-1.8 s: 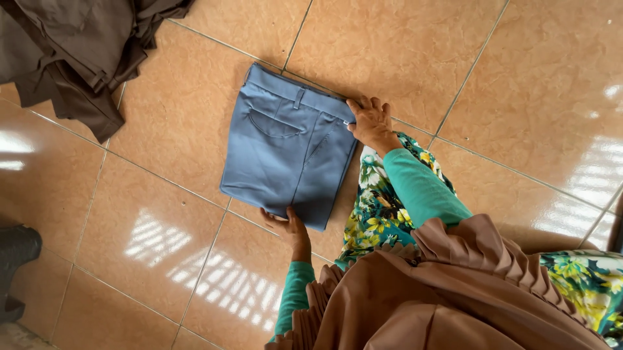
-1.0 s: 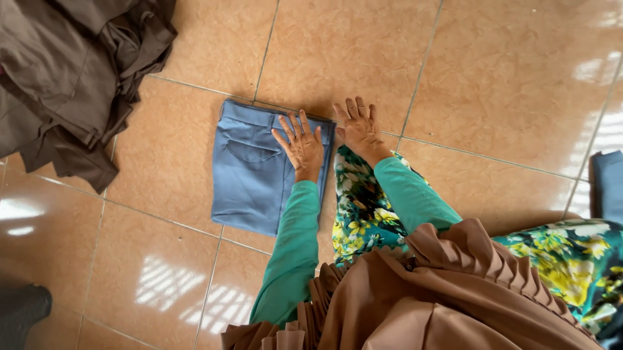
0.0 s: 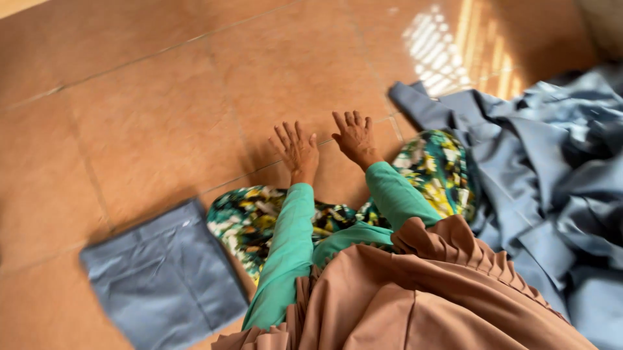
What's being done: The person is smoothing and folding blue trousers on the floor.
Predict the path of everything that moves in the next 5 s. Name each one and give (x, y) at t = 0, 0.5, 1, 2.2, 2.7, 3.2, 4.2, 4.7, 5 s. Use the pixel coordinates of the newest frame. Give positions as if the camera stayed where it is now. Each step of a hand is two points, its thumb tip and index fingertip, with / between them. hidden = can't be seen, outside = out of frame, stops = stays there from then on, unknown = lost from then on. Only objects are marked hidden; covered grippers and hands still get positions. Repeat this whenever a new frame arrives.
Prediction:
blue trousers: hidden outside outside (502, 147) (492, 142) (432, 125) (391, 129) (376, 122) (381, 121)
left hand: (313, 134)/(296, 122) (425, 156)/(423, 132) (513, 228)/(529, 206) (484, 200)/(498, 156) (390, 144)/(408, 132) (287, 162)/(268, 150) (280, 162)/(282, 176) (264, 165)/(267, 171) (284, 170)/(252, 175)
right hand: (332, 136)/(334, 112) (440, 140)/(453, 122) (574, 267)/outside (572, 133)/(575, 116) (506, 128)/(511, 118) (445, 112)/(439, 98) (342, 72)/(336, 68) (317, 144)/(314, 115) (329, 134)/(331, 114)

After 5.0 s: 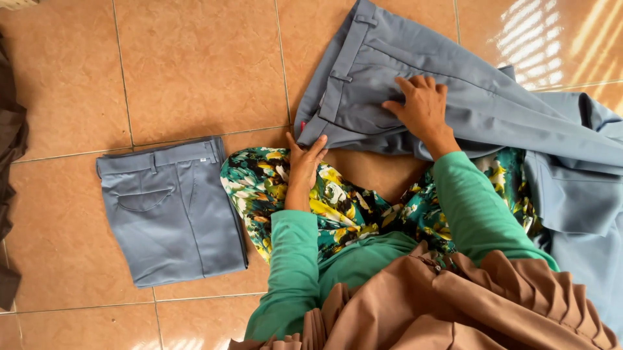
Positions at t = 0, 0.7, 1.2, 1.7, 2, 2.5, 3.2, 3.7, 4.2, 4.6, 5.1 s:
blue trousers: (462, 102) (446, 117) (458, 121) (401, 114) (388, 107) (390, 110) (376, 93) (346, 97) (324, 107) (314, 94) (289, 105)
left hand: (326, 131)/(289, 129) (278, 113)/(283, 122) (302, 102)/(301, 120) (200, 101)/(209, 120) (244, 112)/(244, 128) (259, 85)/(249, 112) (298, 110)/(300, 115) (198, 65)/(207, 78) (258, 87)/(250, 114) (206, 80)/(203, 89) (179, 85)/(188, 94)
right hand: (389, 105)/(398, 81) (352, 132)/(361, 135) (362, 150)/(360, 135) (377, 140)/(371, 130) (383, 109)/(376, 102) (393, 144)/(389, 114) (427, 91)/(420, 71) (417, 119)/(408, 103) (353, 162)/(354, 150) (390, 113)/(388, 111) (318, 170)/(313, 132)

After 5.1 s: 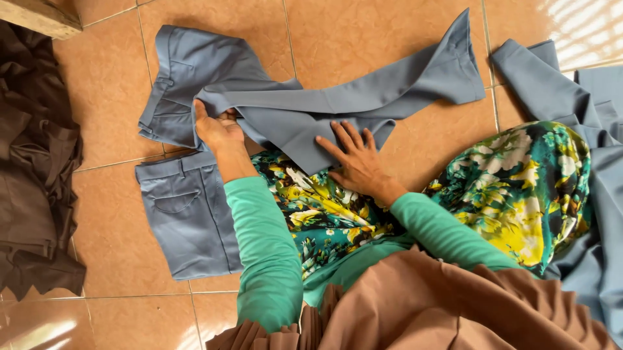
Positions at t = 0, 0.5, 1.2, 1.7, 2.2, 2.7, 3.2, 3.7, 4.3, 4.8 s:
blue trousers: (297, 109) (293, 119) (291, 119) (296, 123) (294, 118) (301, 49) (306, 87) (307, 91) (311, 94) (380, 86)
left hand: (196, 98)/(205, 104) (202, 120)/(210, 123) (211, 132)/(213, 136) (210, 145)/(210, 149) (196, 132)/(196, 137) (169, 111)/(171, 110) (197, 134)/(204, 144) (193, 128)/(216, 150) (333, 113)/(328, 100) (413, 126)/(410, 105)
right hand: (331, 171)/(322, 134) (384, 118)/(373, 105) (380, 133)/(369, 106) (441, 110)/(427, 106) (430, 50)/(425, 48) (518, 25)/(494, 20) (493, 113)/(472, 114) (484, 88)/(501, 77) (489, 81)/(504, 63) unknown

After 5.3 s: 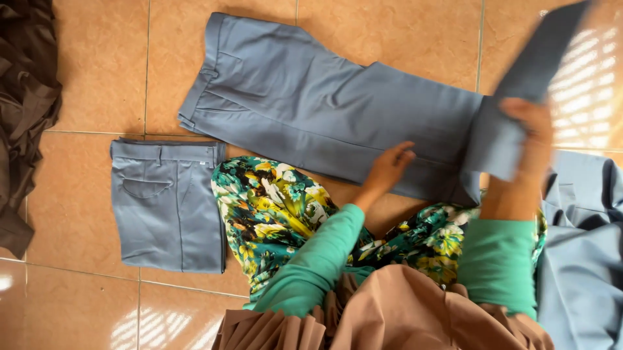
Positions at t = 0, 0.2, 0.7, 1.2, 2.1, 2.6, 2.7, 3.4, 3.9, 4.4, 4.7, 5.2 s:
blue trousers: (365, 117) (346, 110) (323, 107) (339, 116) (345, 111) (333, 106) (336, 103) (326, 98) (325, 97) (327, 99) (354, 109) (356, 117)
left hand: (407, 155)/(411, 144) (329, 131)/(346, 133) (325, 138)/(315, 137) (321, 151)/(320, 139) (221, 118)/(206, 123) (209, 121)/(193, 115) (214, 104)/(198, 102) (273, 91)/(263, 87) (335, 125)/(331, 115) (330, 149)/(329, 130) (355, 176)/(359, 145) (307, 118)/(327, 119)
right hand: (509, 108)/(521, 94) (367, 118)/(387, 88) (444, 138)/(455, 137) (474, 158)/(493, 151) (354, 140)/(364, 119) (342, 141)/(350, 120) (342, 141)/(350, 119) (341, 128)/(349, 107) (439, 132)/(437, 121) (462, 145)/(477, 136) (504, 133)/(507, 119) (339, 124)/(353, 99)

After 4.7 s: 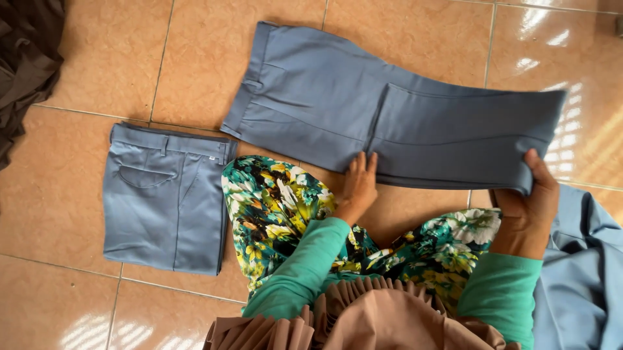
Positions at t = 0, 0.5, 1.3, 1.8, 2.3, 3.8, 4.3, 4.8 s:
blue trousers: (380, 119) (383, 126) (368, 119) (356, 129) (330, 103) (376, 119) (372, 115) (368, 113)
left hand: (367, 184)/(374, 154) (332, 122)/(347, 126) (310, 150)/(287, 136) (310, 149)/(306, 143) (344, 95)/(331, 67) (301, 135)/(298, 138) (290, 137)/(289, 139) (287, 128)/(286, 129)
right hand: (526, 152)/(525, 141) (375, 128)/(388, 108) (377, 172)/(394, 150) (374, 193)/(378, 156) (372, 168)/(365, 164) (429, 148)/(431, 153) (417, 169)/(422, 173) (399, 186)/(410, 188)

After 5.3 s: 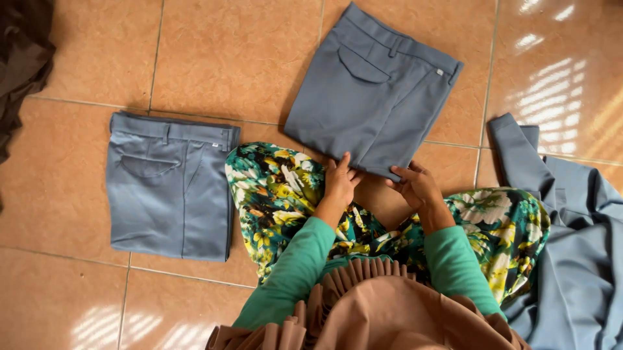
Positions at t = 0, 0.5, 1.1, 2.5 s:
blue trousers: (373, 94) (348, 120) (134, 176) (166, 185)
left hand: (348, 152)/(327, 159) (325, 147)/(310, 139) (125, 246)/(104, 243) (224, 132)/(194, 124)
right hand: (391, 168)/(397, 156) (425, 120)/(420, 117) (206, 105)/(206, 82) (248, 129)/(250, 102)

